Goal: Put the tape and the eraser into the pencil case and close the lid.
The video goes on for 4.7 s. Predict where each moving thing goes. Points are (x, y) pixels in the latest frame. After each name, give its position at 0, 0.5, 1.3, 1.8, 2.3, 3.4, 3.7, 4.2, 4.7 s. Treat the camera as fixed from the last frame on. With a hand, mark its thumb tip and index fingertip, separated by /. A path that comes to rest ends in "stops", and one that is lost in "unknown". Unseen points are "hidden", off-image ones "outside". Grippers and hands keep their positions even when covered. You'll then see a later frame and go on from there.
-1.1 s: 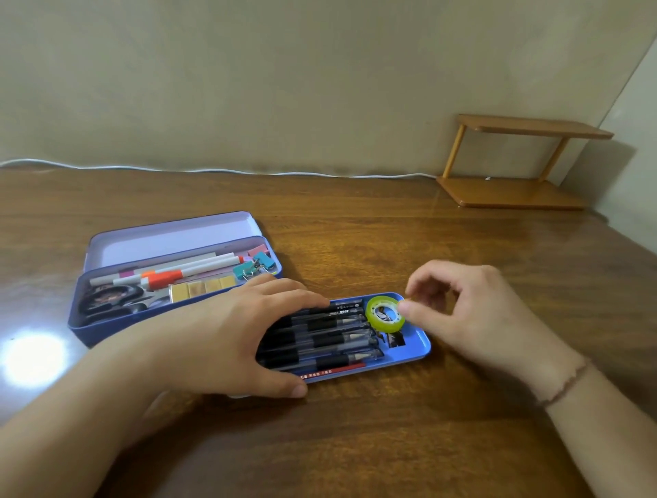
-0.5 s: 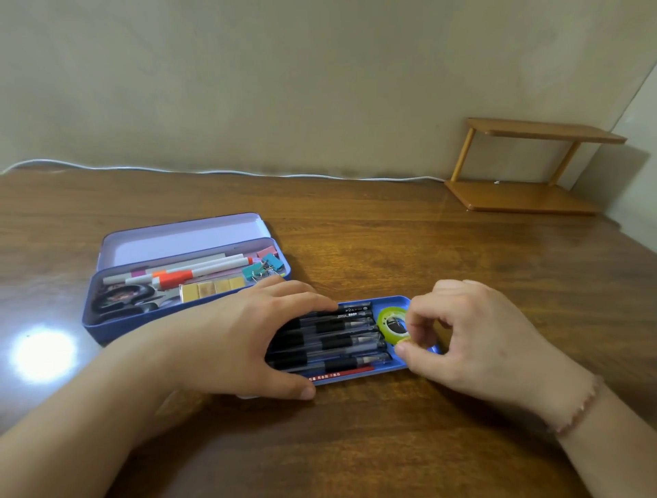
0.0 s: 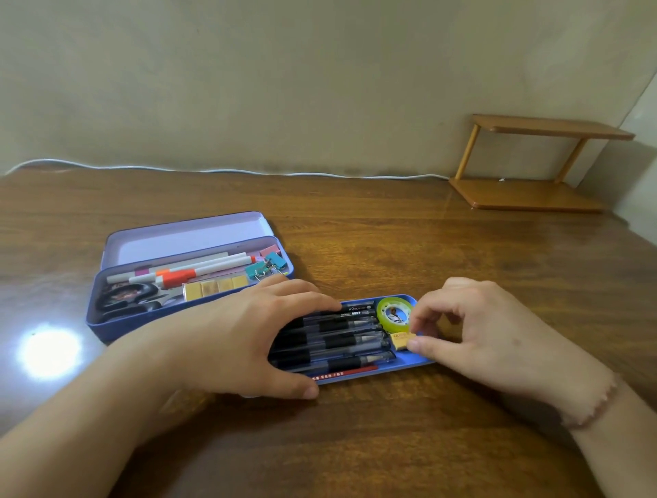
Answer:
yellow eraser: hidden (520, 331) (427, 335) (429, 352) (429, 352) (429, 352) (429, 352) hidden hidden
pink eraser marked A: hidden (491, 332) (491, 332) (491, 332) (412, 351) (412, 360) stops
right hand: (403, 342)/(410, 335) (512, 349)/(496, 318) (421, 330)/(423, 325) (493, 328)/(473, 287) (407, 370)/(401, 351) (432, 344)/(411, 353) (425, 344)/(407, 345) (418, 358)/(399, 356) (418, 368)/(402, 364)

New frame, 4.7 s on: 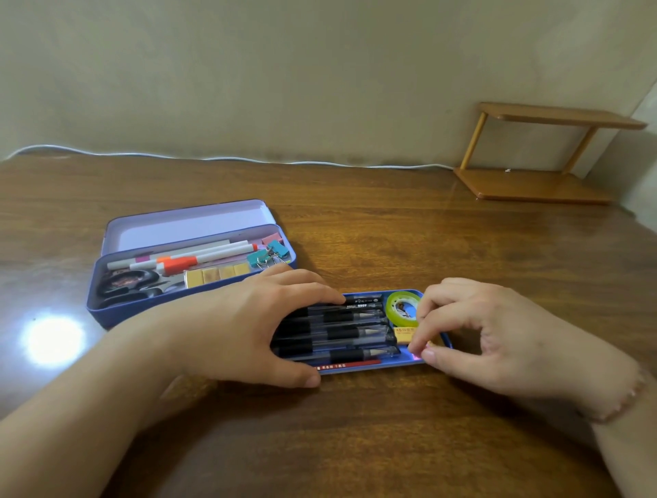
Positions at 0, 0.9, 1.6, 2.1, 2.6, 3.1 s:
blue pencil case tray with pens: (346, 335) (346, 335) (333, 317) (189, 255) (197, 260) (206, 263)
yellow-green tape roll: (404, 309) (404, 309) (403, 286) (249, 226) (252, 231) (259, 235)
yellow eraser: (406, 335) (408, 336) (408, 314) (256, 246) (258, 251) (264, 253)
yellow eraser: hidden hidden (434, 315) (272, 243) (277, 249) (284, 253)
pink eraser marked A: (417, 351) (421, 351) (420, 328) (262, 255) (266, 259) (272, 263)
left hand: (324, 386)/(354, 298) (326, 386)/(354, 295) (304, 370)/(322, 267) (140, 299)/(143, 220) (141, 306)/(142, 221) (75, 204)/(91, 201)
right hand: (422, 357)/(405, 353) (419, 335)/(394, 333) (384, 365)/(357, 240) (231, 277)/(209, 191) (238, 277)/(214, 205) (261, 184)/(257, 176)

